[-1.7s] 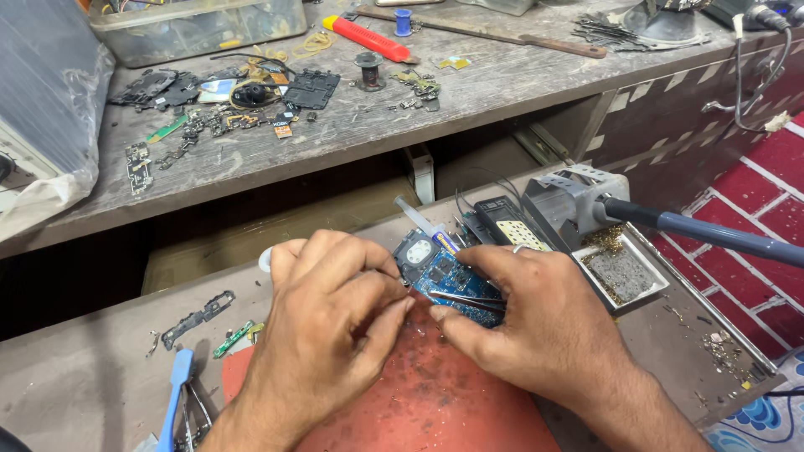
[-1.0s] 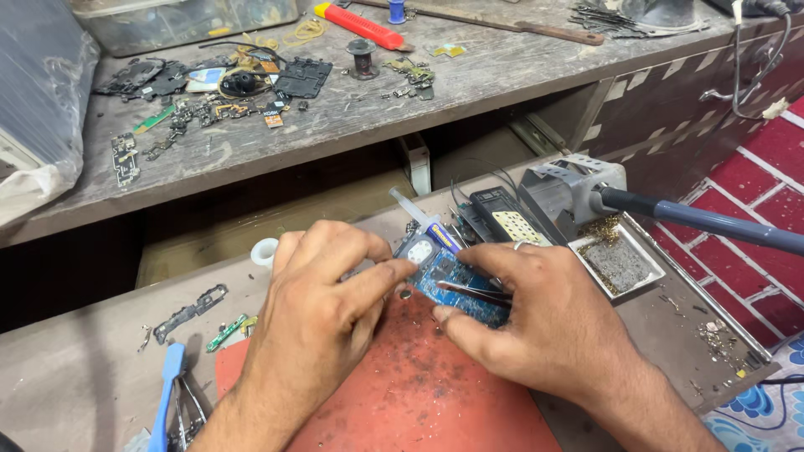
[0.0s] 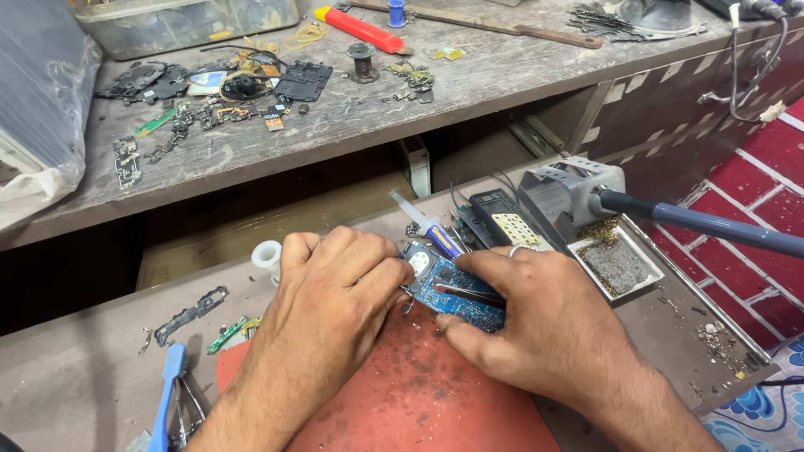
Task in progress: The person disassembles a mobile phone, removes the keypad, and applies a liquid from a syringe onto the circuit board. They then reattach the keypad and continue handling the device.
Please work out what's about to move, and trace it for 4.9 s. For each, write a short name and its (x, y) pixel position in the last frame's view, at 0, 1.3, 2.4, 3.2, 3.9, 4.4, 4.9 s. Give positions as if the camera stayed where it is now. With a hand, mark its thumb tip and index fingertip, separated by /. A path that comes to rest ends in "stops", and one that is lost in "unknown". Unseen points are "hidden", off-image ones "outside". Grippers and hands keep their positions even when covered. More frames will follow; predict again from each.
dark metal tweezers: (479, 296) (463, 299) (470, 294) (496, 277) (483, 283) (456, 310) (473, 305)
dark plastic speaker cover: (418, 261) (412, 257) (413, 260) (420, 251) (418, 243) (415, 225) (377, 216)
left hand: (397, 296)/(402, 282) (388, 294)/(387, 285) (391, 304)/(398, 284) (399, 296)/(393, 295) (422, 291)/(392, 244) (407, 266)/(383, 220) (365, 251)/(349, 217)
right hand: (453, 323)/(467, 281) (446, 321)/(464, 274) (456, 323)/(461, 257) (463, 310)/(460, 270) (452, 312)/(466, 247) (439, 324)/(455, 271) (456, 328)/(473, 269)

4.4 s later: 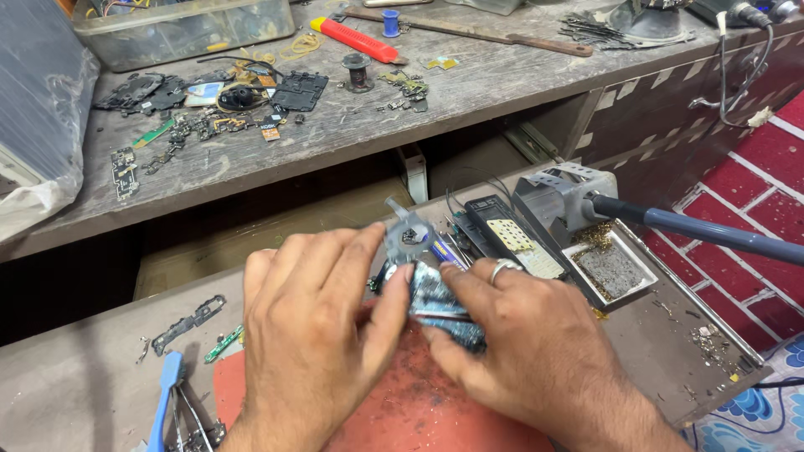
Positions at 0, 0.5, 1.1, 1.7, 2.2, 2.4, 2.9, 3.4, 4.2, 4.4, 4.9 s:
blue phone circuit board with screen: (437, 299) (445, 299) (546, 205) (542, 213) (459, 257) (443, 270) (435, 261) (433, 277) (435, 289) (434, 291) (446, 257)
dark metal tweezers: (452, 318) (469, 313) (610, 220) (599, 229) (502, 292) (484, 304) (489, 304) (502, 297) (494, 303) (492, 303) (514, 285)
dark plastic speaker cover: (408, 236) (372, 227) (452, 231) (504, 232) (506, 238) stops
left hand: (402, 275)/(377, 231) (360, 261)/(345, 227) (434, 249)/(430, 212) (471, 230)/(485, 202) (441, 265)/(422, 195) (423, 274)/(419, 218) (428, 287)/(419, 216) (409, 276)/(398, 217) (417, 307)/(393, 238) (418, 303)/(384, 244) (446, 332)/(427, 282)
right hand: (435, 332)/(450, 279) (452, 336)/(469, 277) (544, 235)/(570, 226) (536, 244)/(564, 206) (451, 300)/(483, 254) (427, 318)/(462, 255) (441, 301)/(433, 268) (458, 295)/(439, 295) (450, 315)/(441, 325) (451, 315)/(447, 322) (463, 290)/(442, 287)

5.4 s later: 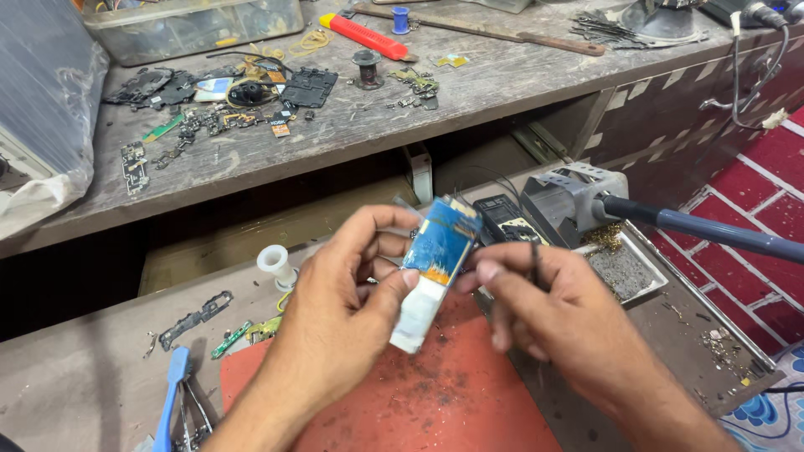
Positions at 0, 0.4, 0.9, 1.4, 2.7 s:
blue phone circuit board with screen: (431, 270) (426, 294) (423, 299) (410, 271) (421, 304)
dark metal tweezers: (536, 270) (531, 255) (555, 258) (561, 267) (560, 237)
left hand: (412, 277)/(418, 223) (422, 307)/(429, 258) (417, 324)/(421, 262) (413, 311)/(400, 253) (407, 343)/(416, 286)
right hand: (489, 276)/(466, 286) (466, 265)/(462, 254) (503, 256)/(496, 219) (507, 265)/(488, 227) (523, 237)/(495, 229)

